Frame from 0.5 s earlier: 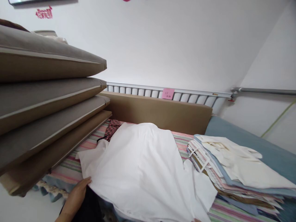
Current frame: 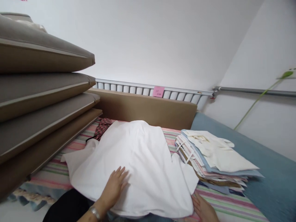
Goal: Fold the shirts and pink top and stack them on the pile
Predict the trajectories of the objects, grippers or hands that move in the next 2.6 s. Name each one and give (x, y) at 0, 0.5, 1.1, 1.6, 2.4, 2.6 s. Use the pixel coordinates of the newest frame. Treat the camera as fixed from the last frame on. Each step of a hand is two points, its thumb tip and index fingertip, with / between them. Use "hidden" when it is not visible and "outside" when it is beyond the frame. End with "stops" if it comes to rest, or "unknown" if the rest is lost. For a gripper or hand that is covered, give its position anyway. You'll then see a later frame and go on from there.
white short-sleeved shirt: (134, 165) (136, 163) (141, 165) (140, 165) (139, 155) (138, 155)
left hand: (126, 181)/(129, 171) (138, 179)/(138, 171) outside outside (126, 187)/(129, 177) (132, 200)/(134, 197)
right hand: (193, 188)/(193, 192) (187, 174)/(189, 177) unknown

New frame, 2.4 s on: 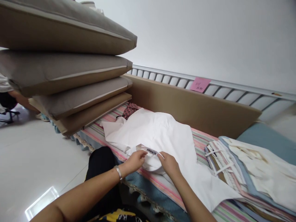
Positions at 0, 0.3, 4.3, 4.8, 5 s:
white short-sleeved shirt: (162, 141) (161, 140) (146, 140) (146, 137) (148, 137)
left hand: (145, 160)/(149, 154) (148, 172)/(150, 170) unknown
right hand: (159, 153)/(157, 155) (159, 152)/(158, 156) (174, 126)/(177, 126) (166, 123)/(169, 121) (166, 125)/(168, 124)

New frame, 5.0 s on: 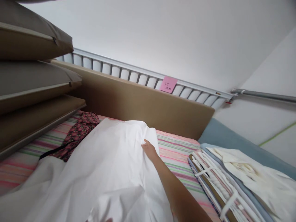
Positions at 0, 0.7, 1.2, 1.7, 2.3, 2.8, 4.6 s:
white short-sleeved shirt: (118, 176) (116, 216) outside (118, 220) outside (114, 220) (125, 219)
right hand: (143, 146)/(145, 141) outside outside unknown

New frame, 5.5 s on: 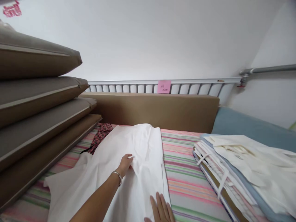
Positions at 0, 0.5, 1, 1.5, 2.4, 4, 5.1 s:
white short-sleeved shirt: (123, 176) (120, 172) (119, 178) (117, 178) (111, 169) (134, 164) (139, 160)
left hand: (133, 156)/(133, 155) (142, 167)/(145, 160) (148, 211)/(150, 190) (63, 187)/(61, 178) (58, 174)/(59, 174) unknown

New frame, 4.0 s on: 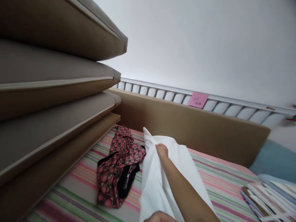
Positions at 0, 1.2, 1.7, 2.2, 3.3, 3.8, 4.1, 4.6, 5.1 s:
white short-sleeved shirt: (166, 194) (167, 185) (169, 189) outside outside outside outside outside outside
right hand: (154, 146)/(156, 147) (165, 142)/(166, 143) (169, 148)/(173, 144) outside outside outside/(243, 206) outside/(243, 221) outside outside

